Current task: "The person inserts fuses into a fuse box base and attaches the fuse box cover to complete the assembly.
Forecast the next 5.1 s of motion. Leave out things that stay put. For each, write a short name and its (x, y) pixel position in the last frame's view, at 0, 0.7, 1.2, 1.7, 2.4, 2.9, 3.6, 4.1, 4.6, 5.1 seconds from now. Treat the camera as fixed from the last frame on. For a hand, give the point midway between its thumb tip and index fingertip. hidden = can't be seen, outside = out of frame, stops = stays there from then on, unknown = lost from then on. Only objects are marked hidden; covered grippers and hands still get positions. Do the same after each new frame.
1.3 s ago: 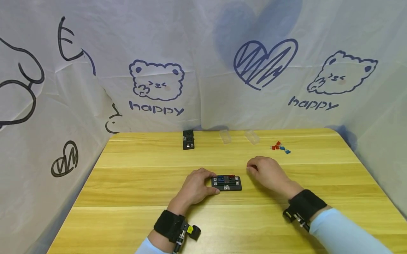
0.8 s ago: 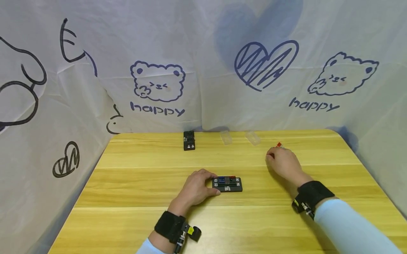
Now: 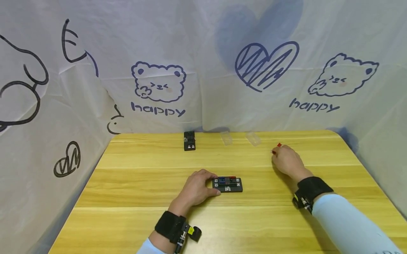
red blade fuse: (273, 152) (275, 155) (268, 158) (260, 161) (240, 170) (236, 175) (233, 178) stops
right hand: (267, 152) (268, 155) (268, 156) (255, 160) (237, 168) (234, 173) (231, 176) stops

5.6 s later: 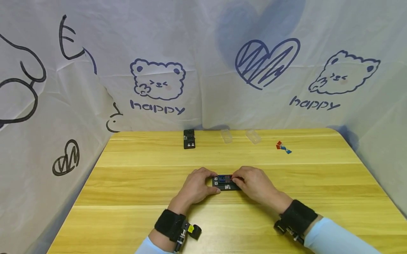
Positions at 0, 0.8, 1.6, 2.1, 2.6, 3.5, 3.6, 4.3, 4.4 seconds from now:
right hand: (229, 176) (229, 176) (229, 176) (232, 175) (245, 157) (254, 139) stops

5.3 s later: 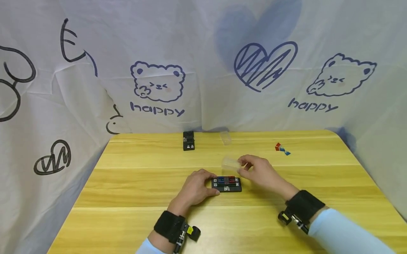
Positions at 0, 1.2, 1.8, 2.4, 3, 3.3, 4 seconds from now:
clear plastic fuse box cover: (231, 166) (227, 177) stops
right hand: (235, 165) (230, 175) (230, 174) (229, 175) (229, 176) (228, 176) (232, 174)

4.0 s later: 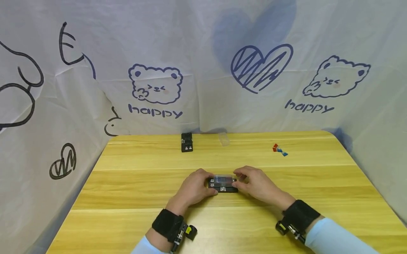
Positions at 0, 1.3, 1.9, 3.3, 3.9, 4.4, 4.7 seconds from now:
black fuse box base: (223, 185) (191, 175) stops
clear plastic fuse box cover: (223, 181) (190, 170) stops
black fuse box base: (187, 143) (187, 143) (187, 143) (191, 145) (206, 151) (223, 162) (232, 172)
left hand: (214, 180) (183, 171) (175, 164) (192, 146) (206, 153) (218, 164) (225, 174)
right hand: (230, 175) (235, 178) (236, 178) (236, 178) (236, 178) (237, 178) (242, 173)

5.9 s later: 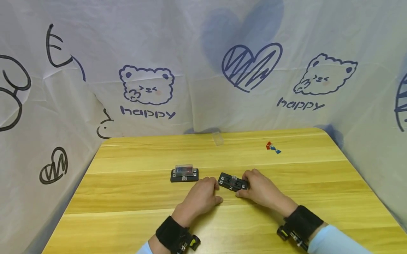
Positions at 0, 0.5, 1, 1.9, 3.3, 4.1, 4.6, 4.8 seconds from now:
black fuse box base: (233, 183) (228, 186) (228, 191) stops
blue blade fuse: (279, 152) (279, 152) (279, 152) (279, 152) (278, 151) (267, 155) (235, 172) (229, 177)
right hand: (236, 185) (232, 193) (233, 187) (234, 189) (273, 149) (262, 155) (233, 170) (227, 175)

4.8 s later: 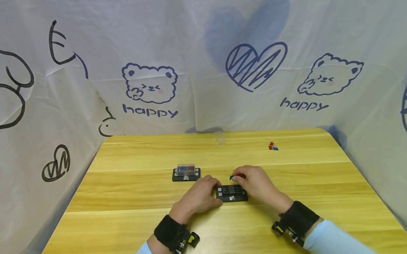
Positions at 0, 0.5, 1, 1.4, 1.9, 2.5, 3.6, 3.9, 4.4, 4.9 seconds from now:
blue blade fuse: (231, 177) (226, 182) (226, 185) stops
right hand: (230, 175) (225, 179) (224, 181) (224, 182) (223, 183) (223, 183) (224, 183) (232, 179) (262, 153) (272, 147)

